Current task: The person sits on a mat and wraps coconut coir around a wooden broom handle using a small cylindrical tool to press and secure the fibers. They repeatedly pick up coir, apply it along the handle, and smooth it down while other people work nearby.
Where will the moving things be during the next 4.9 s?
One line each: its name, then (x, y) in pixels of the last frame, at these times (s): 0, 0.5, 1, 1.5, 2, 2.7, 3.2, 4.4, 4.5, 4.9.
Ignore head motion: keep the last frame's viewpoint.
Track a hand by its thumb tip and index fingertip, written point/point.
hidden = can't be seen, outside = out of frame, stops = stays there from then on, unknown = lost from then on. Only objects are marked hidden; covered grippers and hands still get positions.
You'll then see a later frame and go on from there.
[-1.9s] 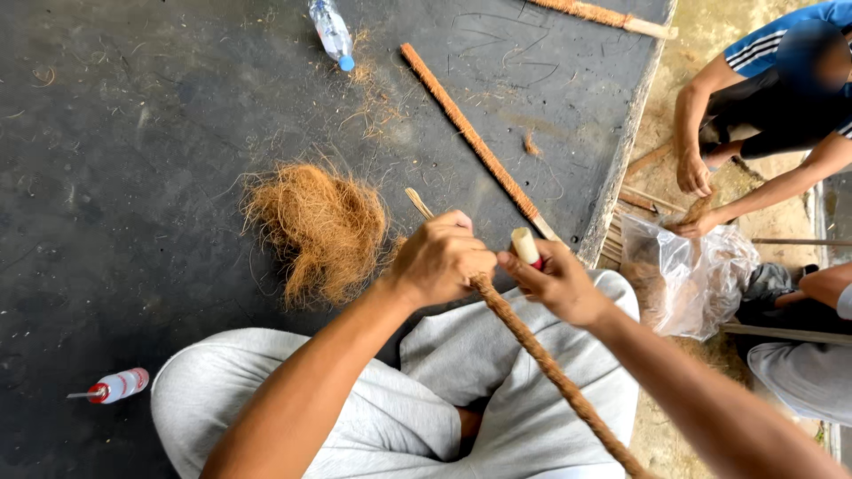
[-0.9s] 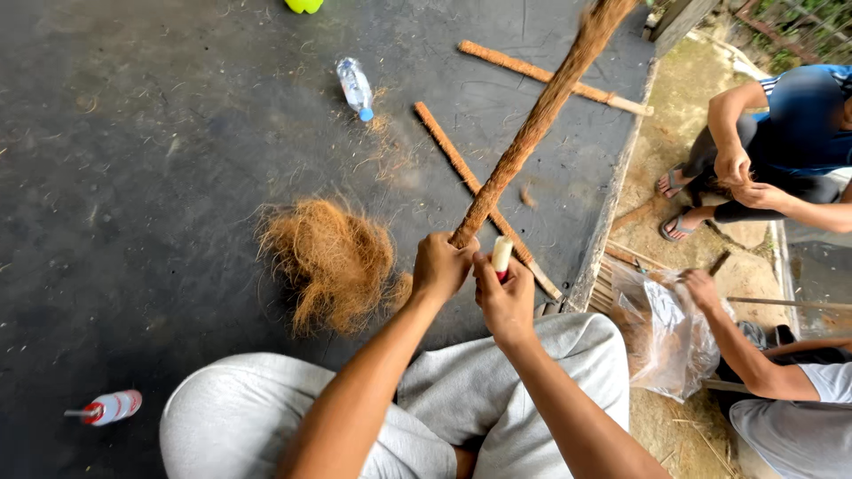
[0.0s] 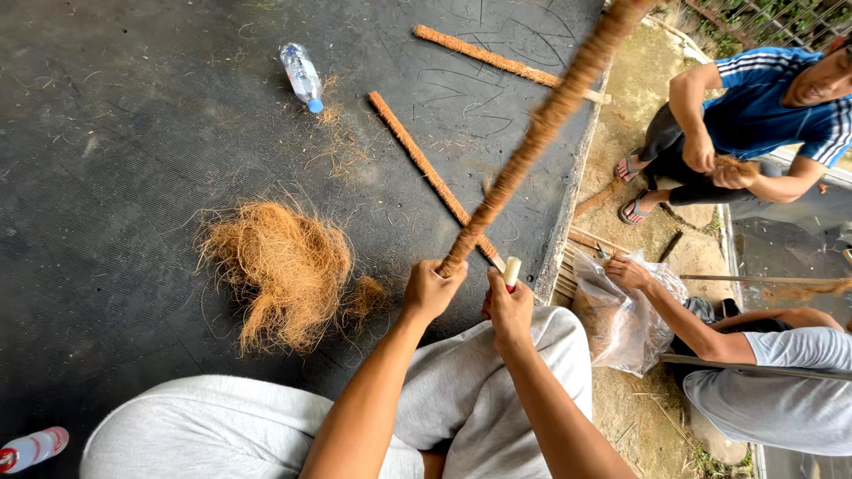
coir-wrapped wooden stick: (522, 157) (578, 238) (582, 402) (525, 386) (441, 146) (436, 153) (433, 158) (485, 191) (486, 189) (470, 178)
white spool with red thread: (511, 274) (449, 307) (539, 298) (484, 290) (460, 293) (461, 290) (462, 288) (491, 287) (492, 288) (477, 286)
left hand: (472, 256)/(454, 283) (473, 271)/(463, 281) (519, 330)/(501, 340) (452, 274)/(439, 282) (447, 267)/(442, 272) (493, 259)/(481, 264) (465, 263)/(456, 270) (480, 283)/(484, 280) (479, 285)/(482, 297) (467, 283)/(470, 294)
right hand: (491, 266)/(495, 287) (455, 320)/(466, 313) (523, 315)/(540, 327) (458, 282)/(457, 295) (430, 281)/(439, 280) (455, 267)/(447, 259) (440, 284)/(446, 275) (460, 292)/(465, 295) (460, 294)/(463, 296) (452, 293)/(457, 292)

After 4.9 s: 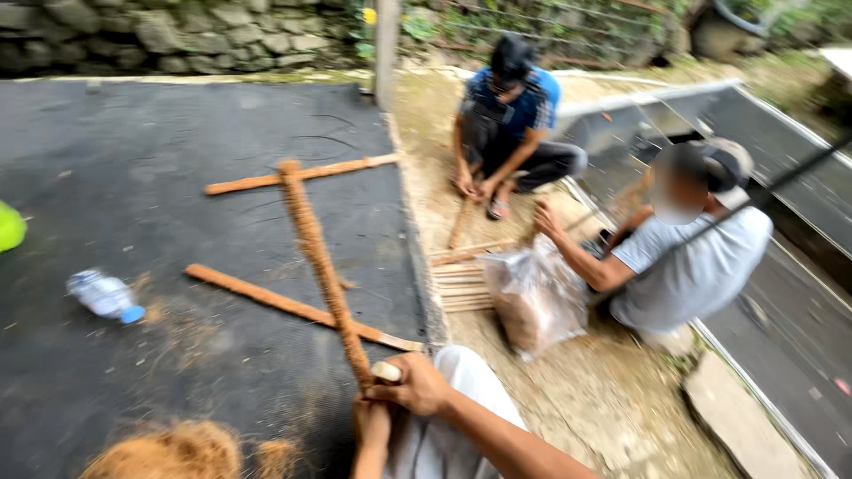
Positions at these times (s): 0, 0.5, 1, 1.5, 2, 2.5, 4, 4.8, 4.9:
coir-wrapped wooden stick: (329, 283) (312, 288) (350, 284) (382, 289) (382, 272) (354, 285) (317, 297) (304, 298) (306, 300)
white spool with red thread: (387, 373) (378, 380) (398, 375) (420, 358) (420, 358) (403, 364) (381, 368) stops
left hand: (384, 372)/(394, 379) (380, 379)/(361, 364) (392, 376)/(391, 378) (414, 370)/(419, 378) (424, 388)/(410, 372) (403, 380)/(409, 375) (384, 395)/(390, 386) (381, 398)/(386, 413) (382, 400)/(388, 415)
right hand: (368, 396)/(373, 390) (364, 406)/(371, 396) (378, 397)/(385, 392) (399, 386)/(402, 382) (403, 390)/(407, 389) (389, 399)/(395, 390) (369, 404)/(368, 395) (365, 406)/(389, 398) (371, 410)/(382, 399)

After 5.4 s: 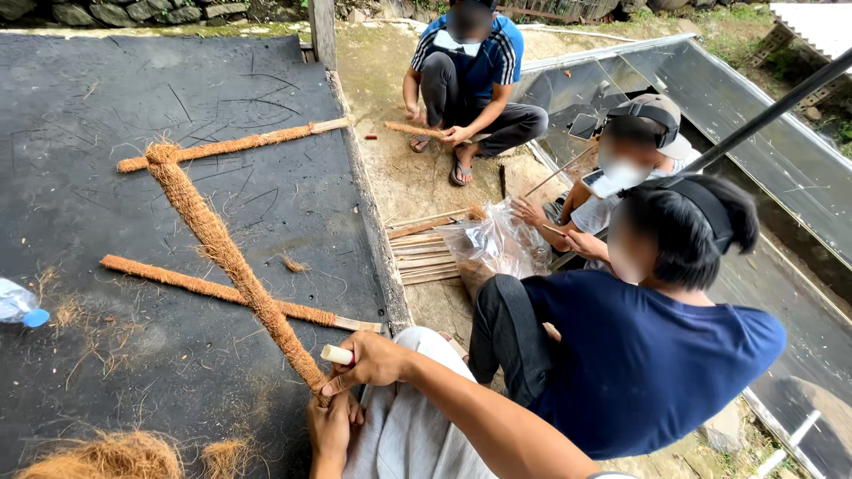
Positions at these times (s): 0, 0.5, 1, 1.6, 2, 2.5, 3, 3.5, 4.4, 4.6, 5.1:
coir-wrapped wooden stick: (252, 290) (258, 243) (196, 237) (363, 430) outside (200, 251) (286, 297) (375, 410) (321, 316) (226, 256) (173, 305)
white spool with red thread: (338, 355) (349, 324) (279, 373) (207, 418) (272, 392) (254, 367) outside (256, 366) (261, 401) (267, 410) (257, 400)
left hand: (345, 380)/(356, 383) (327, 354)/(331, 382) (206, 366)/(211, 401) (231, 432)/(243, 451) (239, 440)/outside (187, 383)/(190, 412) (218, 397)/(214, 432) (262, 413)/(271, 438) (228, 403)/(231, 404) (242, 400)/(241, 408) (248, 419)/(270, 436)
right hand: (329, 394)/(346, 383) (328, 333)/(339, 354) (238, 394)/(286, 405) (196, 453)/(211, 432) (255, 424)/(289, 429) (230, 388)/(256, 395) outside/(184, 478) (255, 402)/(287, 387) (234, 430)/(218, 393) (239, 431)/(228, 408) (214, 434)/(223, 438)

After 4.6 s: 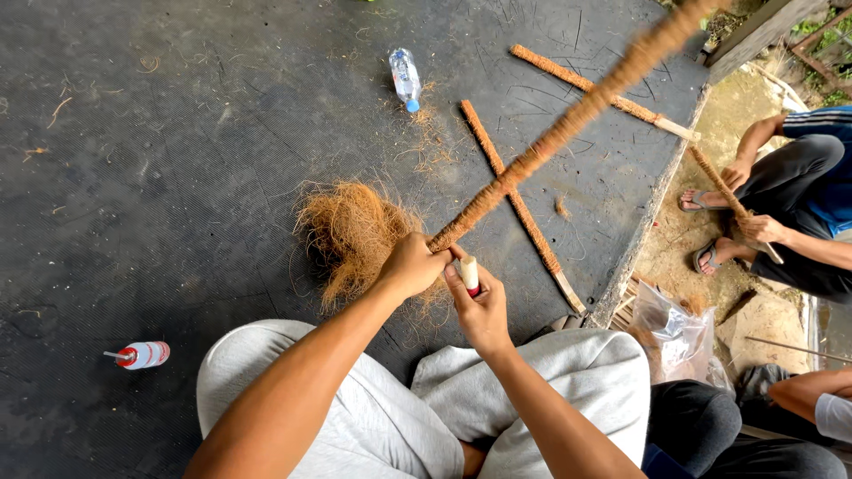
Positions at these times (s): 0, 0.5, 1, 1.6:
coir-wrapped wooden stick: (532, 156) (489, 158) (533, 147) (493, 165)
white spool with red thread: (470, 275) (483, 263) (476, 264) (458, 267)
left hand: (450, 254)/(442, 258) (448, 268)/(449, 292) (445, 273)/(439, 291) (433, 270)/(430, 249)
right hand: (449, 270)/(448, 250) (447, 257)/(443, 264) (441, 257)/(443, 263) (428, 263)/(430, 270)

